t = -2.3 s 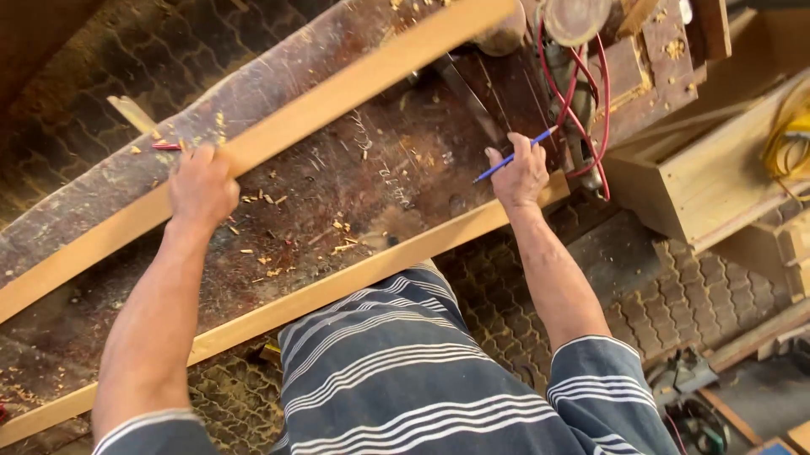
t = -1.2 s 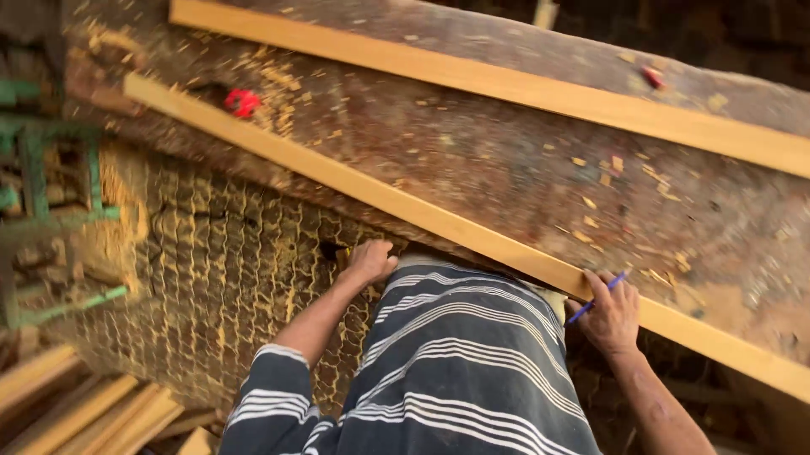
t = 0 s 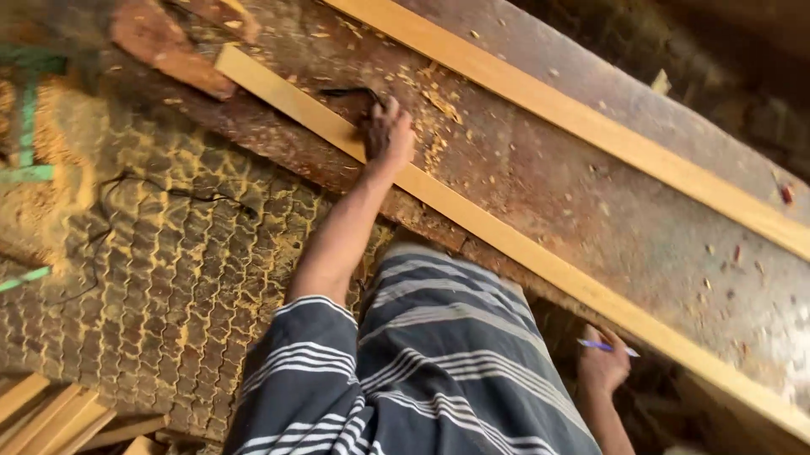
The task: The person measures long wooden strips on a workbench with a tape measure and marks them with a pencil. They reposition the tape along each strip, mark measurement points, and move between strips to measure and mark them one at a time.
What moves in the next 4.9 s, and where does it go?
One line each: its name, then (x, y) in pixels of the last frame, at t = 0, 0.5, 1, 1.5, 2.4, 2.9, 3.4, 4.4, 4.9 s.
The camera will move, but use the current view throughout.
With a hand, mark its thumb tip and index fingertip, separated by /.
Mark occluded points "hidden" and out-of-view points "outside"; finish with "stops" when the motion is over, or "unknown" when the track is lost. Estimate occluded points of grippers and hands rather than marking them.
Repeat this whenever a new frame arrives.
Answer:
blue pencil: (607, 348) (541, 367) (575, 347) (619, 367) (657, 342) (615, 373) (622, 391) (746, 453) outside
red tape measure: (377, 124) (425, 99) (562, 303) (594, 366) (536, 360) (621, 364) (638, 385) (716, 427) (738, 429)
left hand: (408, 131)/(399, 116) (424, 101)/(413, 98) (551, 281)/(548, 294) (568, 324)/(577, 343) (512, 332)/(517, 339) (594, 317)/(604, 334) (635, 377)/(619, 374) (670, 401)/(661, 392) (699, 407)/(681, 398)
right hand: (590, 328)/(601, 328) (539, 351)/(532, 347) (564, 328)/(565, 321) (613, 345)/(605, 327) (638, 319)/(635, 314) (612, 356)/(600, 346) (622, 371)/(621, 361) (739, 441)/(744, 437) outside

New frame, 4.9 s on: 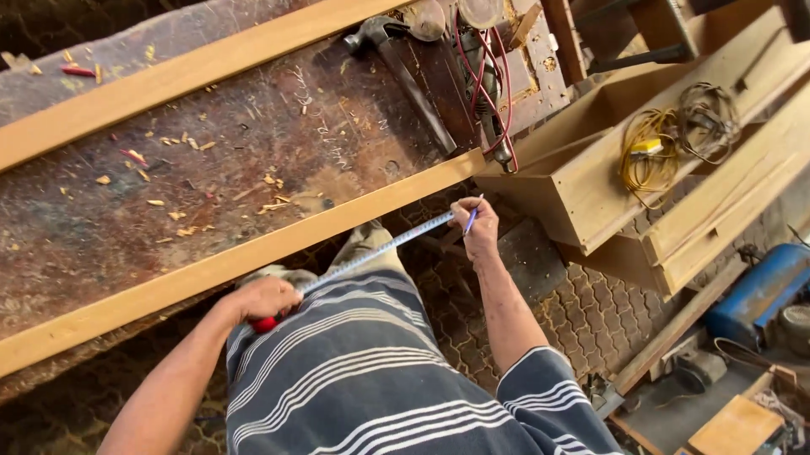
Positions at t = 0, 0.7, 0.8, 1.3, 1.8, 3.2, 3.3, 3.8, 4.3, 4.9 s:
blue pencil: (472, 217) (538, 163) (528, 165) (499, 154) (498, 157) (489, 154) (487, 154) (521, 141) (528, 160) (489, 184)
red tape measure: (265, 321) (340, 285) (356, 276) (358, 282) (359, 280) (368, 299) (367, 301) (382, 286) (356, 324) (351, 317)
narrow wooden strip: (221, 268) (221, 268) (221, 268) (299, 276) (301, 274) (287, 277) (283, 277) (236, 296) (253, 306) (253, 306)
left hand: (299, 303)/(285, 312) (362, 250)/(350, 264) (362, 250)/(350, 265) (363, 253)/(351, 271) (364, 250)/(352, 266) (381, 268)/(371, 284) (378, 268)/(368, 292) (399, 265)/(383, 276) (375, 287)/(360, 306) (367, 282)/(355, 305)
right hand: (455, 206)/(459, 204) (521, 152)/(512, 148) (498, 161)/(495, 159) (479, 164)/(478, 162) (478, 166)/(475, 164) (465, 163)/(466, 163) (465, 164)/(465, 164) (492, 143)/(489, 143) (509, 143)/(505, 137) (478, 173)/(482, 168)

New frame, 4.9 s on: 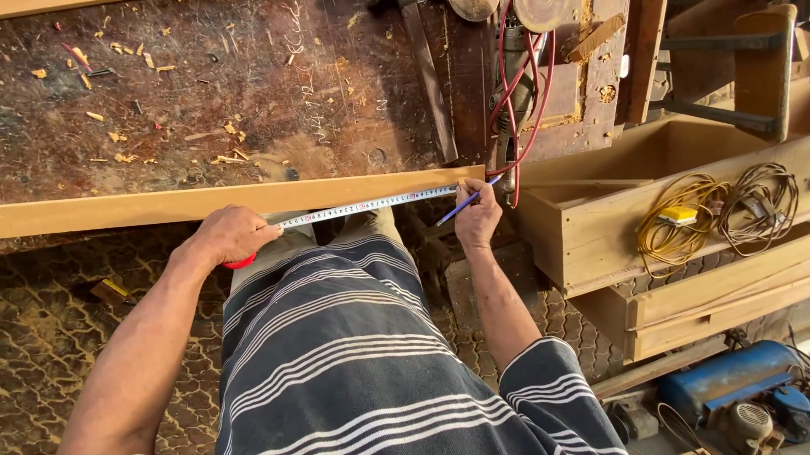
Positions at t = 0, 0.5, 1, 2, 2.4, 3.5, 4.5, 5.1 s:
blue pencil: (466, 202) (481, 196) (489, 196) (479, 190) (471, 182) (401, 230) (61, 211) outside
red tape measure: (239, 259) (278, 232) (309, 213) (273, 226) (278, 227) (166, 308) outside outside
left hand: (278, 232)/(254, 248) (298, 202)/(290, 199) (311, 204)/(301, 208) (294, 211)/(276, 215) (302, 215)/(289, 221) (174, 297)/(180, 305) outside outside
right hand: (461, 185)/(468, 182) (471, 181)/(478, 179) (478, 184)/(488, 180) (468, 177)/(477, 169) (468, 166)/(471, 161) (400, 209)/(401, 214) (42, 202)/(41, 186) outside

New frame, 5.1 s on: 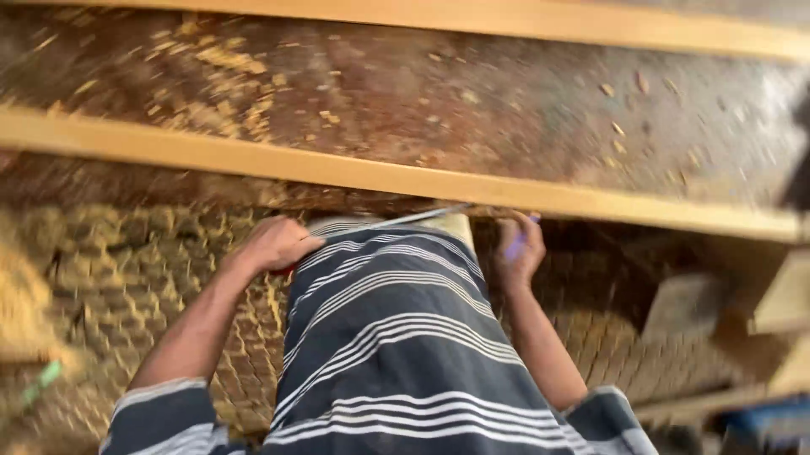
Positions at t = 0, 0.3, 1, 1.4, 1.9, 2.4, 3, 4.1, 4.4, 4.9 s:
blue pencil: (519, 240) (468, 253) (482, 234) (477, 240) (467, 247) (498, 210) (512, 195) (371, 237) (383, 224) (353, 195)
red tape measure: (283, 262) (267, 255) (275, 248) (267, 249) (264, 210) (258, 189) (247, 184) (253, 179) (187, 180) (136, 170)
narrow wooden strip: (418, 182) (418, 182) (418, 182) (418, 182) (418, 182) (481, 172) (496, 154) (411, 153) (384, 152) (357, 151)
left hand: (323, 242)/(297, 257) (309, 233)/(286, 245) (313, 227)/(284, 239) (309, 229)/(277, 242) (275, 176)/(278, 191) (263, 145)/(267, 167) (245, 138)/(249, 169) (251, 137)/(259, 165) (173, 137)/(188, 163) (106, 117)/(133, 149)
right hand: (510, 220)/(513, 213) (464, 235)/(465, 230) (475, 211)/(473, 204) (468, 218)/(467, 213) (455, 228)/(453, 220) (478, 193)/(478, 189) (486, 177)/(487, 173) (353, 233)/(337, 221) (358, 214)/(355, 210) (330, 182)/(323, 176)

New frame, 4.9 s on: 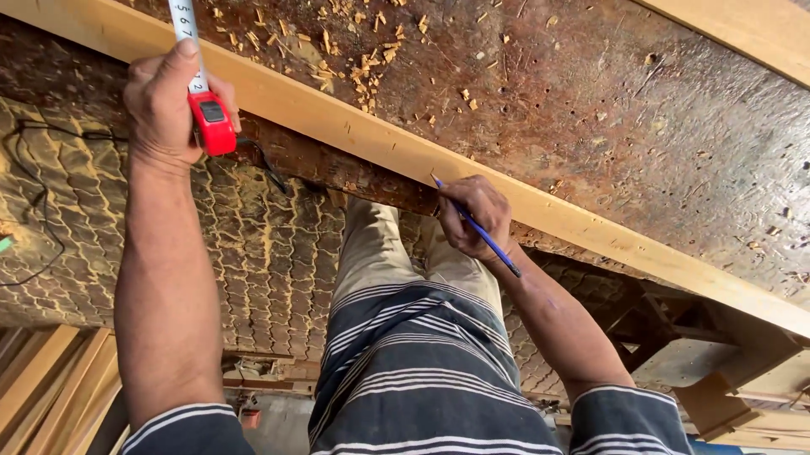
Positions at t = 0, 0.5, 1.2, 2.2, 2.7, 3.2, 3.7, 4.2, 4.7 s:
blue pencil: (477, 227) (482, 227) (481, 248) (606, 255) (599, 249) (596, 246) (604, 248) stops
red tape measure: (213, 124) (216, 128) (225, 129) (368, 225) (388, 213) (397, 203) (405, 198) stops
narrow wooden strip: (538, 210) (552, 204) (605, 224) (635, 224) (635, 224) (611, 216) (605, 213) (601, 208) (590, 205)
left hand: (186, 42)/(212, 92) (196, 58)/(215, 100) (200, 62)/(216, 95) (418, 211)/(380, 217) (431, 197)/(396, 203) (440, 170)/(416, 167) (439, 163)/(411, 174) stops
right hand: (449, 197)/(447, 192) (456, 192)/(456, 185) (458, 224)/(457, 214) (609, 228)/(614, 225) (601, 226)/(604, 225) (598, 221)/(601, 224) (604, 222)/(608, 226) stops

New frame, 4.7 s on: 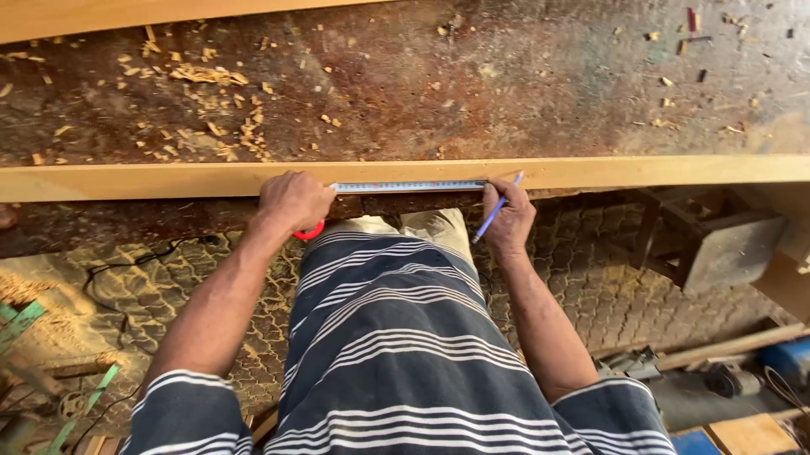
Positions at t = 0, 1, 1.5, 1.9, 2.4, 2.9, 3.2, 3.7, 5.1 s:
blue pencil: (497, 209) (501, 204) (497, 217) (592, 242) (635, 234) (664, 228) (660, 231) (650, 214) (643, 210)
red tape measure: (309, 230) (320, 227) (302, 227) (435, 273) (480, 263) (509, 261) (507, 258) (494, 239) (485, 245)
narrow wooden strip: (487, 174) (487, 169) (468, 181) (468, 181) (468, 181) (468, 181) (468, 181) (468, 181) (475, 177)
left hand: (333, 189)/(316, 202) (344, 190)/(321, 198) (325, 192)/(301, 201) (446, 236)/(417, 251) (496, 229)/(471, 241) (515, 224)/(489, 223) (502, 220)/(473, 225) (498, 204)/(481, 211) (496, 210)/(475, 218)
right hand: (489, 187)/(494, 184) (498, 178)/(505, 169) (496, 206)/(502, 192) (595, 238)/(593, 228) (627, 226)/(634, 216) (660, 219)/(668, 210) (656, 223)/(667, 212) (648, 207)/(653, 198) (633, 203)/(640, 193)

